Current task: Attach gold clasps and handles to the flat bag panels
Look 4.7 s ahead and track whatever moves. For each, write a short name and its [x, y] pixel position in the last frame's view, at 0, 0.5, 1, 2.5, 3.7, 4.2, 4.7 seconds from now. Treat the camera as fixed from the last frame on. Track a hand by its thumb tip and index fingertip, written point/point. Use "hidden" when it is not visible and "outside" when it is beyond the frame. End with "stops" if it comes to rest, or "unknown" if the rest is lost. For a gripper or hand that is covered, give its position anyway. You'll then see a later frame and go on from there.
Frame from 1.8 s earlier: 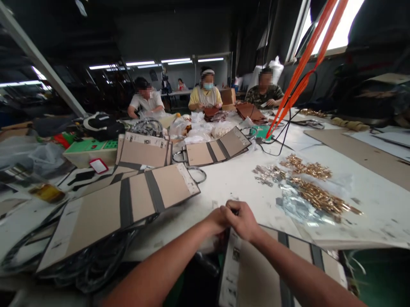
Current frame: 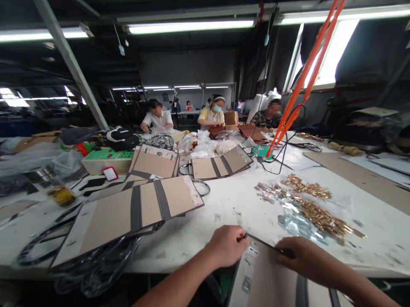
beige and black bag panel with handles: [285, 288] [245, 192] [225, 145] [216, 166] stops
beige and black bag panel with handles: [138, 211] [138, 211] [141, 211] [175, 247] [191, 254] [187, 253] [185, 254]
dark-handled hand tool: [286, 252] [266, 209] [252, 178] [266, 298] outside outside [280, 299]
left hand: [247, 243]/[242, 247] [184, 220]/[191, 223] [174, 217]/[178, 220] [239, 303]/outside [249, 230]/[248, 219] [242, 241]/[246, 234] [239, 256]/[238, 236]

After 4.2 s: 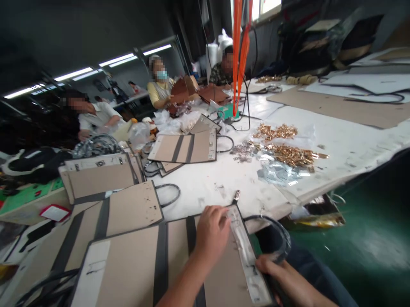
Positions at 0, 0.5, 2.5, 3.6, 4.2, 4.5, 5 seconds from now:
beige and black bag panel with handles: [173, 264] [155, 289] outside [163, 259] [150, 288] stops
dark-handled hand tool: [274, 290] [272, 263] [246, 229] hidden hidden hidden hidden
small silver backing plate: hidden hidden hidden [291, 169] [227, 214] [227, 214] [231, 214]
left hand: [227, 219]/[229, 210] [228, 235]/[222, 215] [236, 249]/[227, 224] [229, 230]/[225, 211] [232, 235]/[224, 212] stops
right hand: [255, 258]/[262, 274] [251, 246]/[246, 234] [241, 232]/[239, 229] [291, 172]/[294, 173] [229, 215]/[227, 217] [231, 214]/[229, 217] [232, 213]/[232, 210]

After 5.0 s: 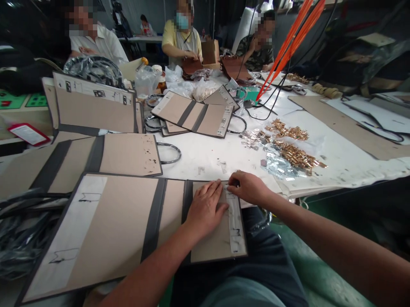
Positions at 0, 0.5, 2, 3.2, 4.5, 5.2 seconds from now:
small silver backing plate: [229, 188] [232, 209] [233, 210] hidden hidden hidden
small silver metal washer: hidden hidden hidden [254, 146] [230, 206] [230, 206]
right hand: [230, 187]/[230, 185] [236, 208]/[236, 208] [237, 211]/[238, 207] [254, 150]/[256, 146] [234, 209]/[238, 212] unknown

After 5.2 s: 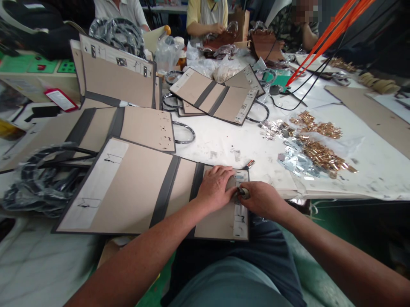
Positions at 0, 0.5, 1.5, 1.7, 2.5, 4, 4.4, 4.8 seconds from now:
dark-handled hand tool: [245, 194] [245, 194] [255, 160] [253, 154] [248, 154] [263, 175] [269, 182] [268, 180]
left hand: [235, 187]/[237, 174] [236, 187]/[237, 174] [236, 187]/[237, 173] [237, 187]/[236, 173] [236, 188]/[234, 173] [232, 241]/[242, 205] [236, 242]/[242, 204] [237, 236]/[243, 200]

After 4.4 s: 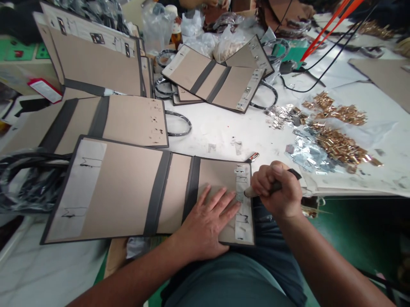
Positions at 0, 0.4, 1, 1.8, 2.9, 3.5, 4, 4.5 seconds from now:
beige and black bag panel with handles: [160, 194] [162, 193] [161, 192] [161, 191] [162, 233] [123, 216] [112, 277] [117, 261]
dark-handled hand tool: [273, 185] [272, 182] [267, 183] [259, 181] outside outside [262, 220] [248, 220]
left hand: [233, 245]/[241, 205] [235, 239]/[242, 200] [233, 240]/[241, 200] [231, 241]/[241, 203] [223, 238]/[242, 219] [10, 245]/[50, 203] outside/[45, 225] [18, 254]/[70, 208]
right hand: [272, 167]/[274, 183] [272, 166]/[272, 181] [281, 164]/[278, 179] [238, 173]/[248, 189] outside unknown

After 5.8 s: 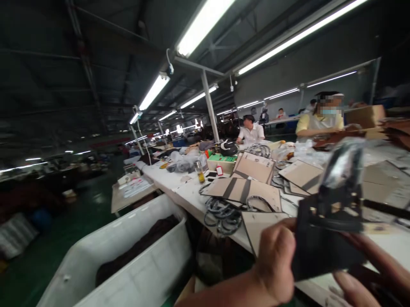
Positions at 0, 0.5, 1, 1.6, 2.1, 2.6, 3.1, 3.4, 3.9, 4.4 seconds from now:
beige and black bag panel with handles: [327, 239] outside outside outside outside outside outside outside outside outside
dark-handled hand tool: hidden hidden outside outside outside [391, 267] outside [405, 283] [374, 273] [376, 270]

